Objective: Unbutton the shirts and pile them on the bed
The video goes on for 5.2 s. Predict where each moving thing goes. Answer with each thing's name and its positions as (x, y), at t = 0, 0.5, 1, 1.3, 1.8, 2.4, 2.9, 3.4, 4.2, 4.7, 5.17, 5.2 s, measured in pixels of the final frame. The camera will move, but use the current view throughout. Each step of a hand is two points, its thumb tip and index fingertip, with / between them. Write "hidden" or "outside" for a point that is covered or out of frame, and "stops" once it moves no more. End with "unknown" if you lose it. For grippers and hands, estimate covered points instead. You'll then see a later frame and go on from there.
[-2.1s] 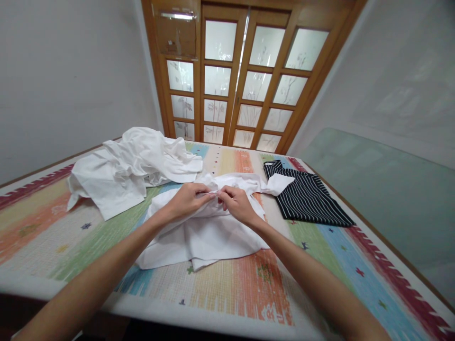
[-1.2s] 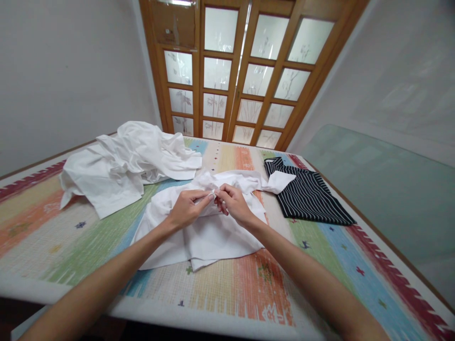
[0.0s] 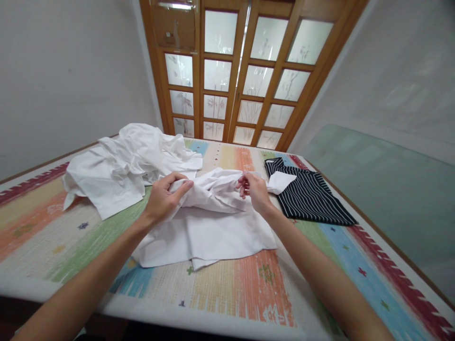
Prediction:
left hand: (191, 182)/(189, 185) (201, 207)/(201, 209) (216, 205)/(213, 210) (217, 200)/(219, 205) (216, 202)/(220, 205) (218, 201)/(218, 204) (221, 209)/(216, 209) (207, 195)/(198, 199) (208, 211)/(203, 210) (222, 205)/(221, 211) (221, 205)/(225, 209) (221, 205)/(225, 209)
right hand: (243, 169)/(240, 181) (209, 200)/(212, 205) (216, 199)/(218, 205) (220, 197)/(223, 203) (221, 199)/(223, 205) (215, 194)/(220, 208) (216, 196)/(223, 212) (242, 174)/(244, 184) (222, 203)/(227, 212) (224, 200)/(230, 210) (222, 203)/(227, 213) (222, 203)/(227, 213)

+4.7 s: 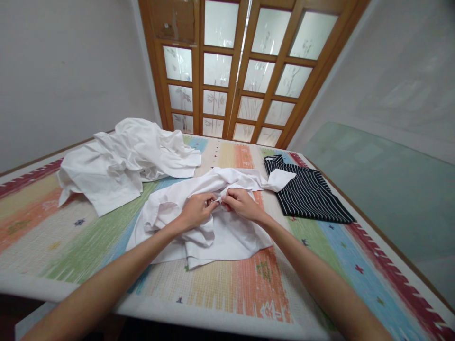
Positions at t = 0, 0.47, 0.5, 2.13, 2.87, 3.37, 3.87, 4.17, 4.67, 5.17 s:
white button-up shirt: (210, 219) (210, 218) (210, 218) hidden (142, 151) (127, 142) (126, 151) (125, 146) stops
black shirt with white stripes: (309, 193) (309, 193) (309, 193) (309, 193) (309, 193) (309, 190) (266, 199) (250, 206) stops
right hand: (223, 197)/(228, 208) (221, 200)/(225, 211) (221, 201)/(225, 211) (214, 191)/(206, 177) (260, 192)/(256, 190) (285, 191)/(285, 192) (240, 201)/(236, 201) (248, 197)/(244, 195) (268, 191)/(269, 185) (247, 197)/(239, 189)

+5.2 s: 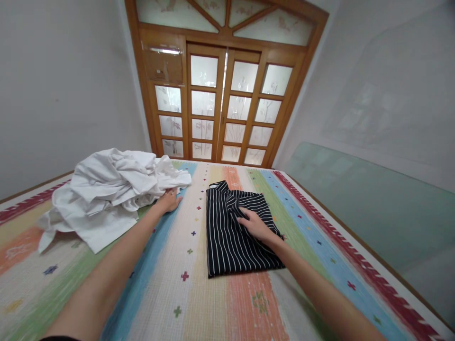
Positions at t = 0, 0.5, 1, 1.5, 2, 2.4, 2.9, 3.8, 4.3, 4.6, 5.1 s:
black shirt with white stripes: (240, 230) (231, 229) (231, 242) (236, 254) (231, 246) (230, 248) (216, 229) (210, 244) (208, 236) (206, 242) (206, 245)
left hand: (180, 197)/(175, 191) (209, 203)/(210, 194) (212, 223)/(210, 226) (188, 216)/(191, 201) (207, 209)/(212, 192) (218, 205)/(215, 196) (201, 166)/(198, 160) (185, 205)/(185, 205) (181, 201)/(180, 195) (185, 212)/(189, 198) (178, 215)/(187, 198)
right hand: (237, 220)/(230, 213) (219, 230)/(216, 235) (224, 207)/(219, 201) (213, 209)/(211, 203) (224, 186)/(219, 186) (229, 183)/(225, 182) (248, 162)/(248, 163) (240, 213)/(237, 210) (272, 200)/(265, 201) (216, 200)/(214, 201) (214, 194)/(213, 198)

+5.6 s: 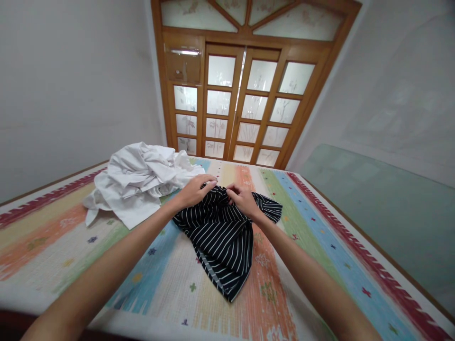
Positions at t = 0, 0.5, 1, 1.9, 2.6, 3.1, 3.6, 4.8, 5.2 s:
left hand: (215, 186)/(217, 184) (223, 198)/(225, 200) (222, 199)/(223, 199) (212, 183)/(209, 184) (213, 205)/(213, 202) (224, 202)/(222, 207) (222, 202)/(223, 204) (230, 211)/(230, 207) (234, 209)/(235, 206)
right hand: (227, 191)/(226, 194) (223, 194)/(226, 199) (223, 194)/(224, 199) (246, 181)/(246, 187) (222, 199)/(224, 206) (226, 198)/(228, 204) (224, 201)/(226, 206) (240, 184)/(242, 188) (231, 197)/(238, 203)

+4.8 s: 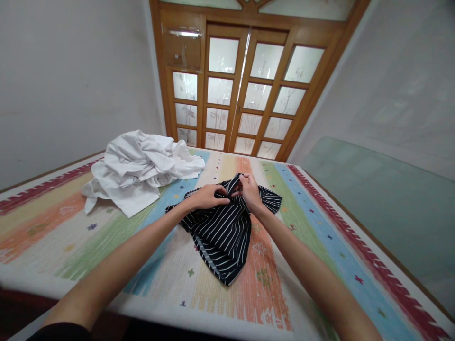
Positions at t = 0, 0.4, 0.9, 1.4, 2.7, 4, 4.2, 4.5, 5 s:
left hand: (229, 201)/(228, 197) (232, 199)/(234, 197) (233, 195)/(230, 197) (230, 196)/(229, 198) (225, 192)/(223, 191) (231, 192)/(231, 195) (232, 192)/(234, 193) (229, 193)/(233, 194) (226, 195)/(230, 196)
right hand: (240, 174)/(242, 178) (230, 188)/(236, 194) (235, 188)/(240, 194) (229, 193)/(232, 199) (262, 174)/(264, 179) (231, 187)/(233, 191) (234, 188)/(236, 193) (231, 193)/(233, 198) (233, 193)/(235, 198)

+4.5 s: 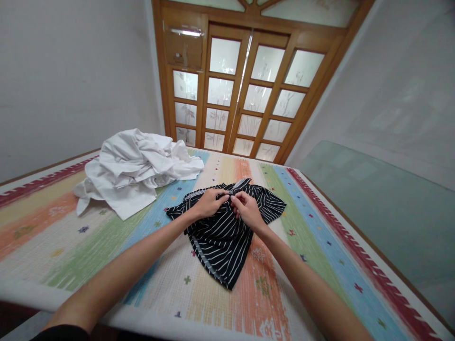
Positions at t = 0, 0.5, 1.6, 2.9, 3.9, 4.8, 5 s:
left hand: (229, 197)/(232, 197) (226, 199)/(229, 200) (211, 177)/(212, 180) (235, 204)/(235, 205) (226, 197)/(229, 201) (232, 209)/(231, 209) (232, 208)/(230, 207)

